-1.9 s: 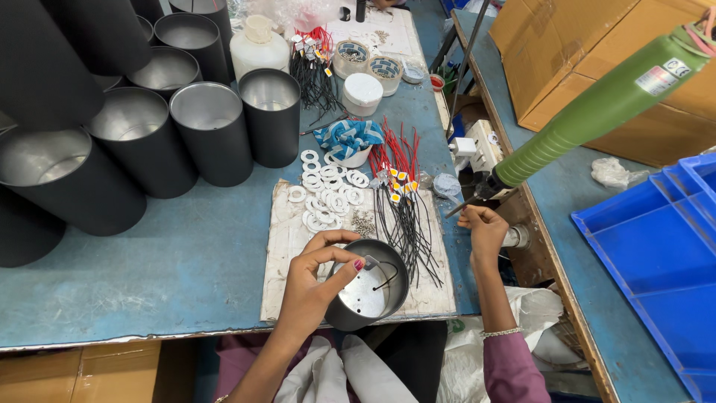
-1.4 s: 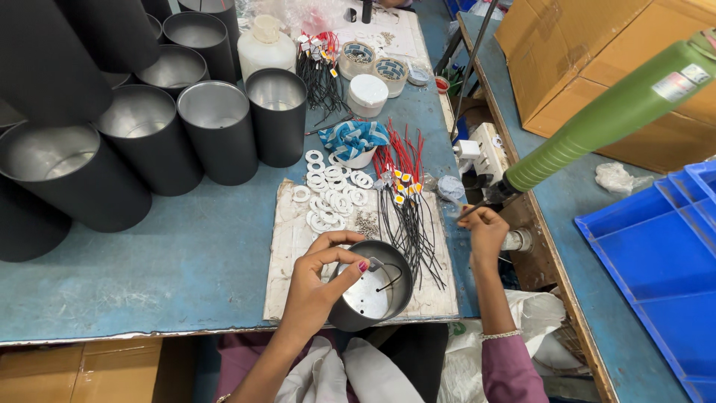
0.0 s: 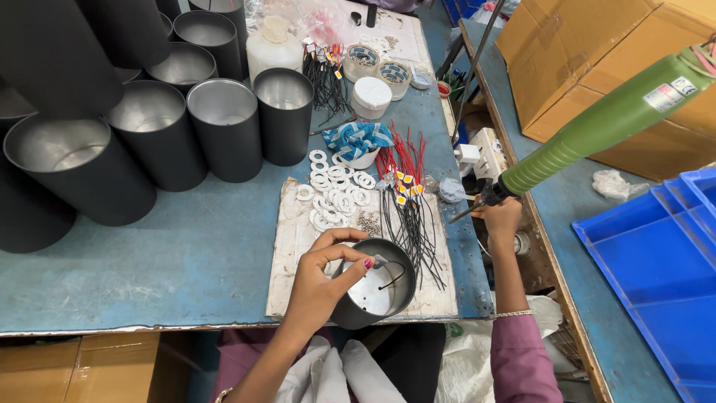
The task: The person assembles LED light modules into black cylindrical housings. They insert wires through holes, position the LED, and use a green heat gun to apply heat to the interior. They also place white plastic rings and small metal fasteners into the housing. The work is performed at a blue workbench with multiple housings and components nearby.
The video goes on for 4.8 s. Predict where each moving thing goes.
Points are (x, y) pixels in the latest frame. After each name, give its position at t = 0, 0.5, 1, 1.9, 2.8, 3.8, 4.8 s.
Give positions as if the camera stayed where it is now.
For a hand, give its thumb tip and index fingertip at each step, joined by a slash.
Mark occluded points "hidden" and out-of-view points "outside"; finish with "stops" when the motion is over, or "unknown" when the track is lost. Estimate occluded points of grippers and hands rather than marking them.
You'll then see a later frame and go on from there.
thin paste applicator stick: hidden hidden (473, 202) (426, 262) (392, 260) (409, 259) (463, 195)
left hand: (368, 266)/(370, 265) (368, 260)/(372, 259) (366, 260)/(373, 252) (367, 253)/(372, 263) (364, 250)/(375, 256) (364, 251)/(375, 256) (361, 273)/(367, 269)
right hand: (482, 198)/(480, 196) (475, 200)/(475, 201) (482, 200)/(477, 199) (451, 278)/(451, 271) (406, 285)/(407, 277) (436, 272)/(437, 266) (473, 197)/(469, 190)

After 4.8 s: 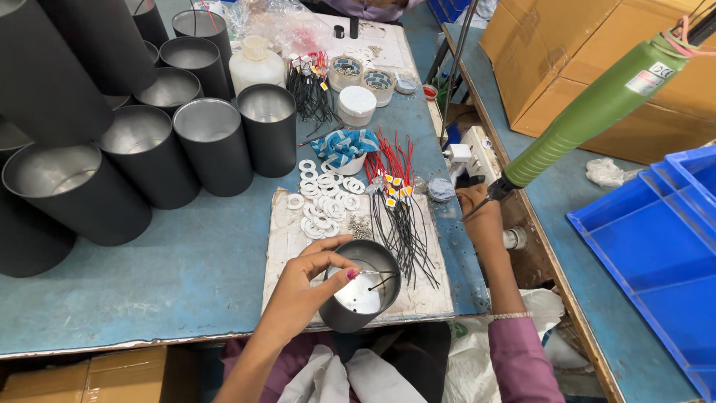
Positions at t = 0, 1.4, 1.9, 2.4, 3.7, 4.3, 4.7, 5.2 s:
right hand: (464, 195)/(460, 189) (360, 312)/(351, 309) (369, 356)/(366, 358) (447, 311)/(444, 334) (300, 324)/(298, 314) (306, 367)/(310, 363) (306, 361)/(312, 355) (295, 324)/(298, 317)

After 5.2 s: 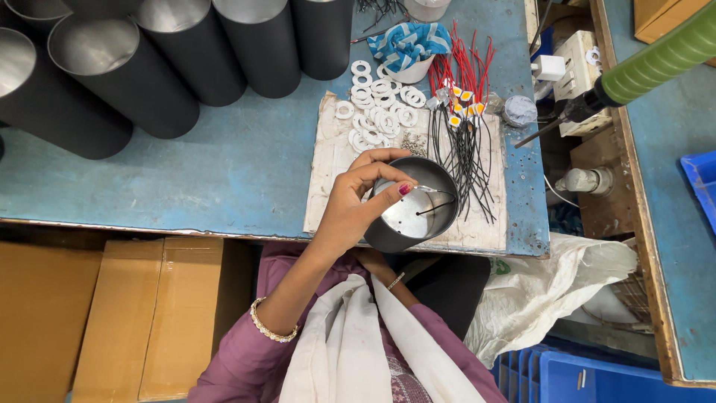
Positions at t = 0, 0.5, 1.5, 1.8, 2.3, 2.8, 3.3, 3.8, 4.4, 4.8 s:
black cylindrical housing: (411, 204) (411, 204) (410, 207) (411, 206) (411, 207) (413, 209) (411, 216) (414, 224) (410, 225) (409, 230)
LED chip with red and black wires: (420, 187) (418, 189) (420, 196) (410, 194) (397, 196) (404, 193) (405, 209) (410, 217) (404, 217) (406, 224)
left hand: (406, 191)/(412, 184) (405, 193)/(410, 186) (408, 198)/(413, 189) (391, 197)/(398, 190) (380, 197)/(382, 191) (383, 193)/(381, 192) (386, 209)/(389, 209) (382, 222)/(389, 210) (372, 218)/(379, 210) (386, 226)/(393, 214)
right hand: (336, 236)/(339, 231) (295, 245)/(296, 228) (451, 219)/(452, 197) (452, 211)/(452, 200) (431, 211)/(433, 200) (438, 203)/(439, 196) (434, 219)/(433, 209) (429, 230)/(430, 222) (418, 225)/(419, 221) (422, 229)/(424, 225)

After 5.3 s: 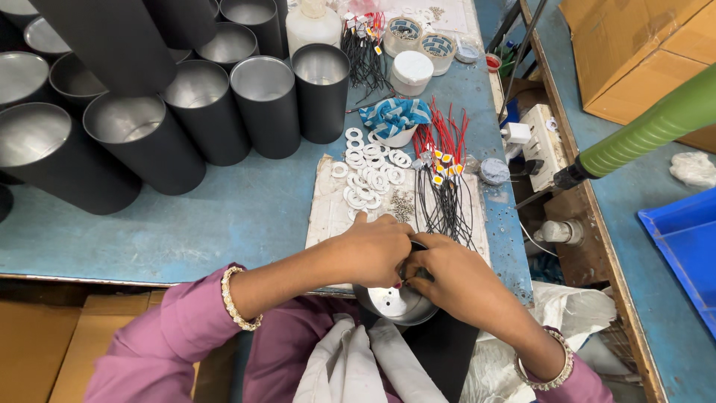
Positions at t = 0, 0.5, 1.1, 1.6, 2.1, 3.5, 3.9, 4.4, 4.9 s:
right hand: (412, 283)/(409, 278) (455, 319)/(421, 294) (428, 322)/(408, 289) (424, 320)/(413, 295) (415, 331)/(412, 296) (400, 330)/(413, 305) (405, 332)/(418, 298) (401, 326)/(418, 303) (402, 327)/(416, 305)

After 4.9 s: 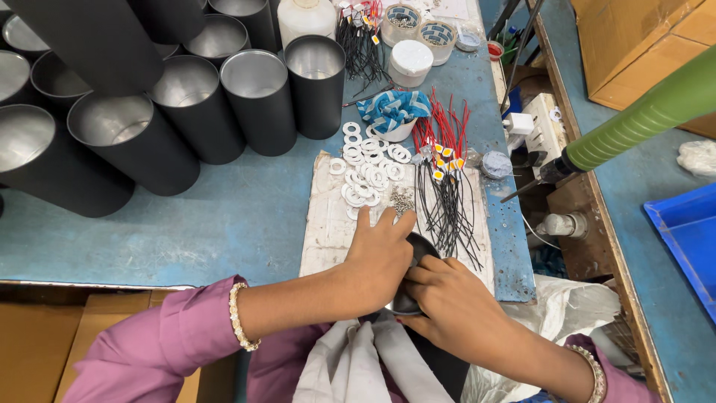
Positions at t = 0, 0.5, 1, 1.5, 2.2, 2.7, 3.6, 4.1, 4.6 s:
black cylindrical housing: (402, 275) (402, 278) (402, 277) (403, 275) (404, 275) (395, 273) (402, 255) stops
LED chip with red and black wires: hidden hidden hidden hidden hidden (395, 272) (403, 249) (405, 247) (399, 244)
left hand: (386, 277)/(388, 264) (385, 279)/(387, 266) (386, 277)/(387, 265) (386, 276)/(391, 261) (391, 277)/(393, 260) (386, 328)/(366, 222) (387, 303)/(377, 219) stops
right hand: (402, 327)/(416, 304) (402, 330)/(413, 307) (401, 326)/(411, 300) (400, 326)/(415, 302) (401, 325)/(422, 309) (399, 320)/(405, 284) (343, 280)/(343, 267) (370, 279)/(372, 269) (347, 294)/(347, 289)

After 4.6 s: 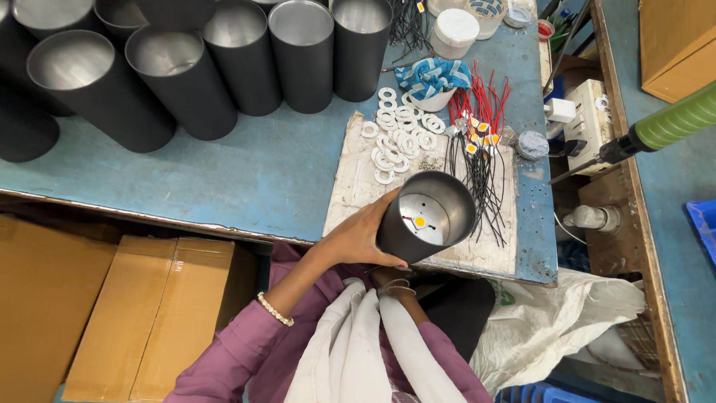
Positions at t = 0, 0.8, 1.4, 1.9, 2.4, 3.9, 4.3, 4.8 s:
white plastic ring: hidden hidden hidden hidden hidden (462, 254) (437, 215) hidden
left hand: (404, 268)/(401, 185) (403, 271)/(400, 189) (400, 277)/(401, 196) (365, 204)/(386, 182) (351, 184)/(360, 185) (436, 238)/(450, 231) (414, 190)/(438, 160) (425, 209)/(441, 202)
right hand: (362, 263)/(363, 259) (365, 250)/(366, 240) (394, 318)/(383, 298) (385, 317)/(372, 314) (368, 238)/(372, 225) (479, 266)/(462, 239) (433, 235)/(433, 198) (467, 313)/(470, 307)

